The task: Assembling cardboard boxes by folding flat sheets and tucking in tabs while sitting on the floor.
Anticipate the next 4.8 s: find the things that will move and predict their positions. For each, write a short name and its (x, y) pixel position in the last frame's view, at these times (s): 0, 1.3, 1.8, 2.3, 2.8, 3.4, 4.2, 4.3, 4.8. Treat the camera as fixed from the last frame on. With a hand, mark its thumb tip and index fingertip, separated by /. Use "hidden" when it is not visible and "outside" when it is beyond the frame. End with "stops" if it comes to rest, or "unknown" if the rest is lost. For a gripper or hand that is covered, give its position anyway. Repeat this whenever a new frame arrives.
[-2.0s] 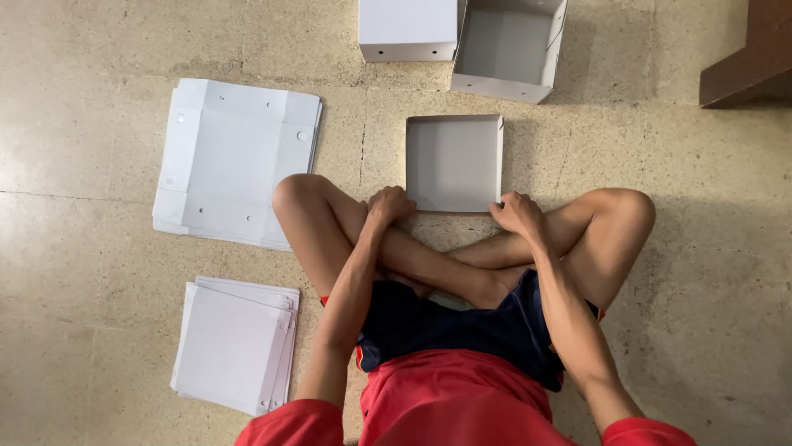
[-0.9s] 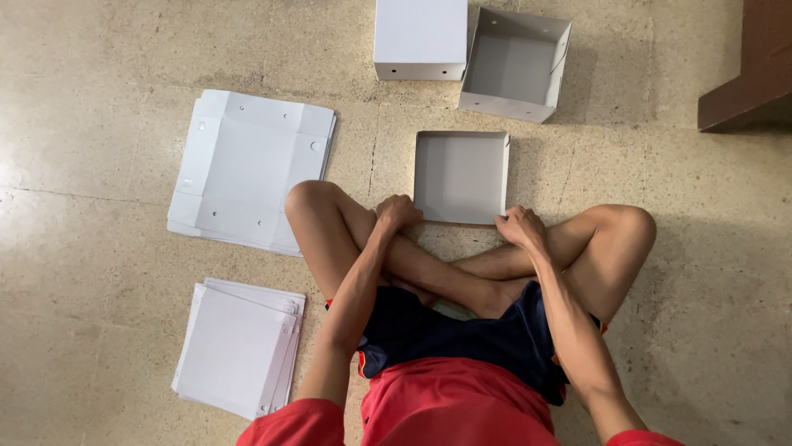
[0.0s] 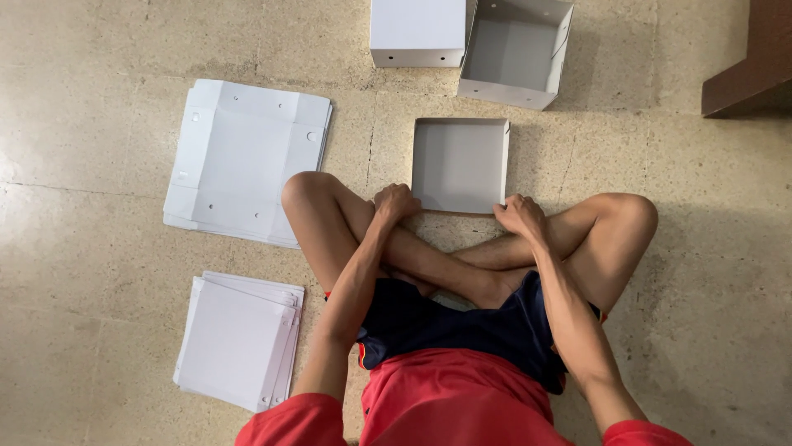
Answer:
left hand: (415, 202)/(405, 204) (412, 198)/(403, 204) (447, 157)/(442, 163) (507, 120)/(490, 136) (511, 137)/(497, 142) (505, 137)/(503, 137) (504, 143)/(502, 142) stops
right hand: (496, 210)/(505, 222) (495, 203)/(507, 219) (496, 182)/(506, 202) (500, 179)/(506, 198) (497, 183)/(503, 197) (514, 147)/(516, 155) (513, 143)/(510, 146) stops

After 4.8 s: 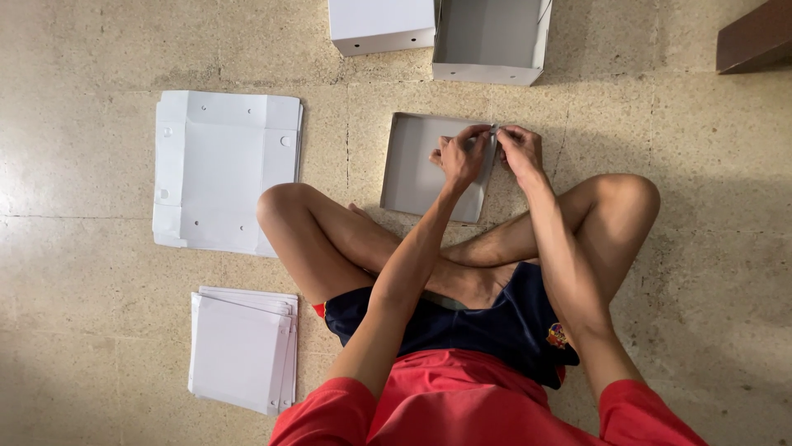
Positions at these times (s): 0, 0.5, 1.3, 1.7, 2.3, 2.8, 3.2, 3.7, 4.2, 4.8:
shallow cardboard box lid: (437, 167) (436, 168) (436, 167) (439, 166) (439, 166) (440, 181) stops
left hand: (485, 135)/(487, 129) (486, 139)/(489, 132) (477, 140)/(476, 132) (478, 139)/(477, 132) (440, 142)/(441, 123) (392, 141)/(391, 133) (394, 143)/(399, 146) (395, 142)/(399, 135) (393, 144)/(404, 137) (395, 145)/(405, 139)
right hand: (498, 130)/(494, 132) (494, 130)/(490, 132) (489, 130)/(494, 132) (490, 126)/(496, 131) (490, 124)/(496, 128) (482, 131)/(482, 138) (489, 132)/(486, 144) (482, 135)/(480, 139) (478, 139)/(474, 133) (479, 138)/(475, 133)

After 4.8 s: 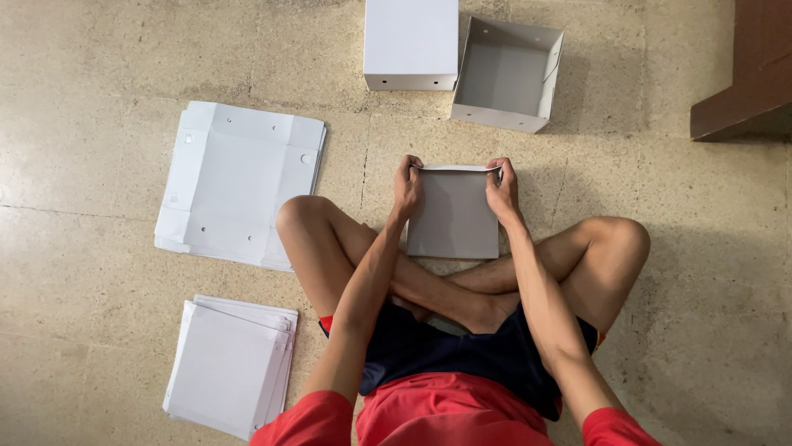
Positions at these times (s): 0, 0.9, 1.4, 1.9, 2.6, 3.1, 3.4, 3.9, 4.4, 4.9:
shallow cardboard box lid: (454, 212) (451, 214) (452, 214) (451, 214) (451, 193) (453, 193) (453, 187) (456, 191) (455, 178) (452, 166)
left hand: (411, 172)/(422, 167) (406, 178)/(409, 172) (408, 177)/(410, 165) (405, 176)/(411, 166) (416, 181)/(402, 170) (411, 231)/(401, 232) (412, 222)/(399, 227) (413, 224)/(403, 226) (409, 214)/(403, 223) (418, 207)/(405, 197)
right hand: (491, 172)/(488, 168) (495, 172)/(489, 183) (496, 173)/(491, 185) (497, 174)/(492, 188) (492, 164)/(509, 152) (494, 229)/(502, 232) (491, 230)/(499, 238) (493, 234)/(503, 246) (494, 212)/(499, 232) (480, 213)/(495, 196)

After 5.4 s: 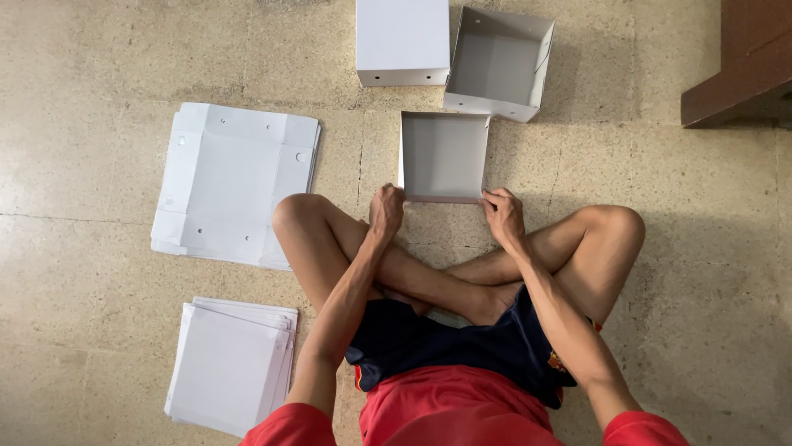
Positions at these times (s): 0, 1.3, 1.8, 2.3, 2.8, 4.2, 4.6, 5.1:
shallow cardboard box lid: (443, 157) (431, 161) (437, 173) (449, 171) (448, 170) stops
left hand: (401, 199)/(400, 202) (403, 196)/(387, 177) (405, 204)/(394, 184) (427, 223)/(408, 186) (424, 221)/(408, 189) (410, 211)/(407, 205) stops
right hand: (480, 200)/(482, 191) (485, 205)/(501, 175) (477, 214)/(485, 191) (485, 212)/(497, 196) (485, 213)/(493, 199) (482, 211)/(488, 206) stops

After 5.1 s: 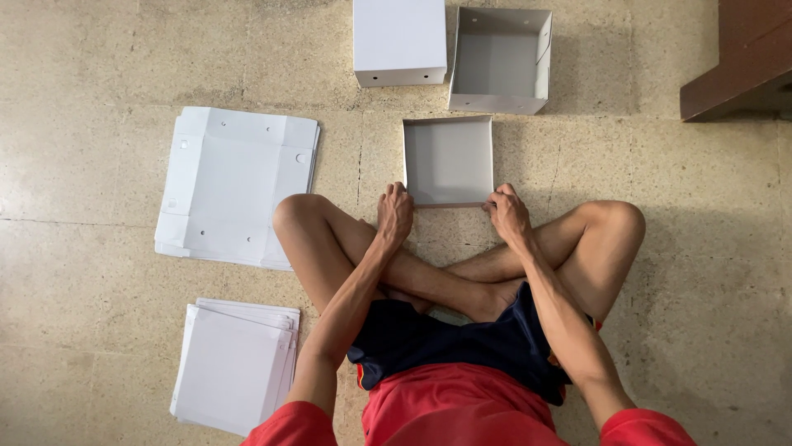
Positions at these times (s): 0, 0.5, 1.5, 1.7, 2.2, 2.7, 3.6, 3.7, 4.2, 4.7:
shallow cardboard box lid: (448, 162) (454, 167) (435, 178) (439, 175) (454, 178) stops
left hand: (411, 208)/(408, 205) (407, 206)/(405, 188) (405, 202)/(388, 190) (407, 202)/(392, 187) (412, 218)/(401, 218) stops
right hand: (483, 206)/(488, 206) (467, 224)/(478, 224) (490, 197)/(497, 199) (490, 202)/(496, 207) (496, 216)/(500, 224) (489, 221)/(499, 225) (487, 218)/(497, 226) (487, 218)/(497, 227) (488, 218)/(500, 219) (492, 219)/(501, 230)

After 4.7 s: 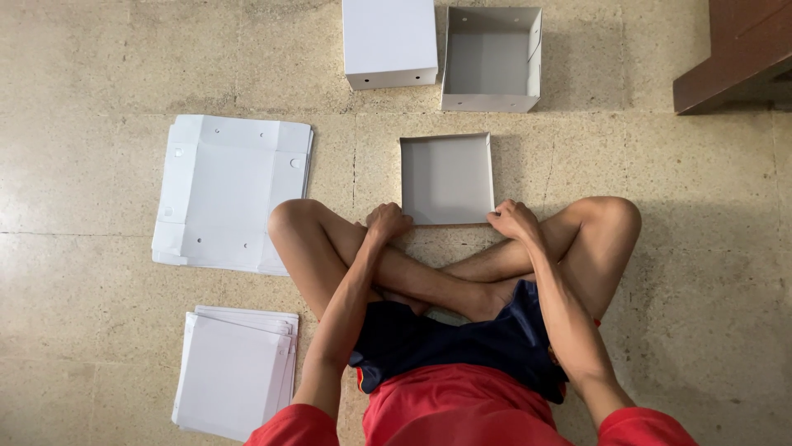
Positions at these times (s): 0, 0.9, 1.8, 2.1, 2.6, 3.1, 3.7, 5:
shallow cardboard box lid: (447, 180) (446, 179) (443, 184) (440, 188) (439, 191) (436, 193) (437, 194) (446, 196)
left hand: (408, 219)/(398, 224) (407, 217)/(396, 224) (397, 159)/(392, 155) (397, 159)/(396, 162) (397, 159)/(399, 166) (391, 160)/(396, 169) (392, 158)/(397, 169) (402, 153)/(412, 147)
right hand: (490, 218)/(499, 228) (487, 216)/(497, 220) (485, 152)/(486, 156) (482, 150)/(481, 159) (477, 148)/(477, 158) (482, 151)/(478, 167) (482, 150)/(477, 160) (492, 151)/(482, 153)

